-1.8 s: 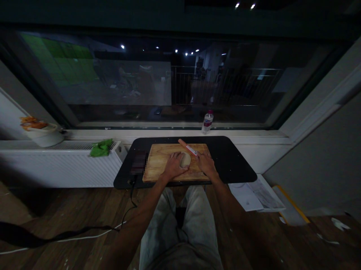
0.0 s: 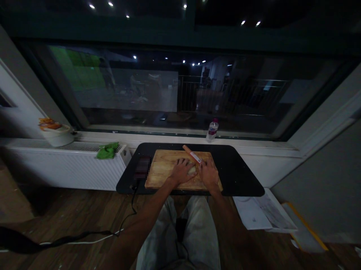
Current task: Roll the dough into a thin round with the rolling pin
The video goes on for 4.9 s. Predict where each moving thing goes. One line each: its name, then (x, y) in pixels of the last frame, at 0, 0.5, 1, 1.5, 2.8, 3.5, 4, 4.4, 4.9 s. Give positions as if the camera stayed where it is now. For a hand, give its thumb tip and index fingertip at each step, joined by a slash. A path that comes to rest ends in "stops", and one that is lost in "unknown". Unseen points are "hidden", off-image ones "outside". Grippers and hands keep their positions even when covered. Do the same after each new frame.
left hand: (196, 173)/(195, 165) (195, 172)/(195, 166) (195, 172)/(195, 168) (195, 173)/(197, 170) (194, 172)/(187, 163) stops

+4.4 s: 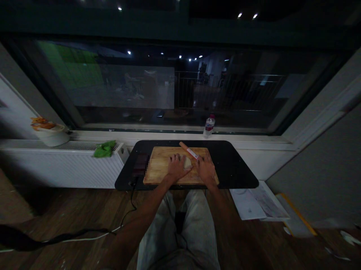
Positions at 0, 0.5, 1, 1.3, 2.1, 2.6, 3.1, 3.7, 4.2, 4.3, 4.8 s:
wooden rolling pin with label: (192, 153) (193, 153) (192, 153) (192, 153) (192, 154) (194, 153) (182, 158) (182, 163) (183, 166) (183, 166) (183, 169)
left hand: (191, 166)/(184, 156) (191, 166)/(186, 156) (191, 166)/(188, 158) (191, 167)/(188, 158) (191, 166)/(187, 155) (189, 165)/(188, 156) (171, 150)/(172, 148) (172, 157)/(177, 153) (172, 160)/(173, 155) (172, 160)/(173, 155) (172, 164)/(171, 156)
right hand: (198, 160)/(198, 157) (198, 160)/(198, 157) (197, 160)/(198, 157) (197, 160)/(198, 157) (197, 160)/(198, 157) (199, 158)/(200, 156) (192, 161)/(188, 157) (192, 159)/(188, 153) (193, 161)/(193, 153) (193, 162)/(193, 154) (193, 166)/(194, 159)

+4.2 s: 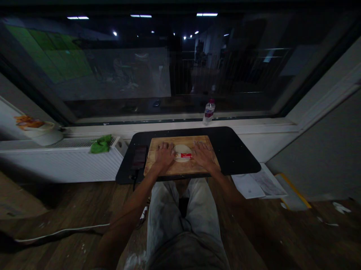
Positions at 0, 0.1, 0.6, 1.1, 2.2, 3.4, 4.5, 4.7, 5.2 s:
wooden rolling pin with label: (184, 155) (184, 156) (184, 159) (183, 155) (182, 150) (182, 148) (181, 150) (182, 150) (181, 145)
left hand: (172, 150)/(173, 145) (172, 151)/(173, 145) (172, 154)/(171, 146) (172, 149)/(171, 142) (171, 141)/(171, 137) (173, 139)/(173, 137) (170, 145)/(169, 147) (170, 144)/(169, 147) (170, 140)/(169, 143)
right hand: (193, 150)/(193, 141) (193, 151)/(193, 143) (194, 154)/(194, 147) (193, 149)/(193, 144) (192, 139)/(193, 136) (191, 134)/(192, 134) (190, 144)/(190, 145) (191, 143)/(191, 146) (191, 139)/(191, 140)

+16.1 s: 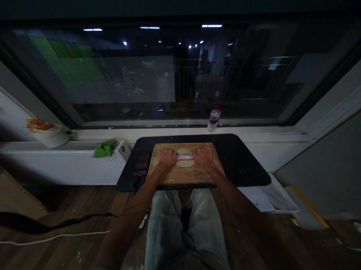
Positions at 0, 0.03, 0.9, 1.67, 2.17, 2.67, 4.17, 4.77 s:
wooden rolling pin with label: (185, 157) (185, 157) (186, 157) (184, 149) (184, 152) (185, 154) (194, 149) (194, 149)
left hand: (174, 152)/(172, 155) (174, 152)/(172, 156) (174, 151)/(172, 155) (174, 144)/(171, 147) unknown
right hand: (190, 156)/(193, 150) (191, 156)/(194, 151) (189, 155)/(191, 150) (192, 144)/(195, 146) (191, 147)/(194, 147) (189, 153)/(191, 148) (200, 153)/(201, 151) (200, 153)/(201, 151)

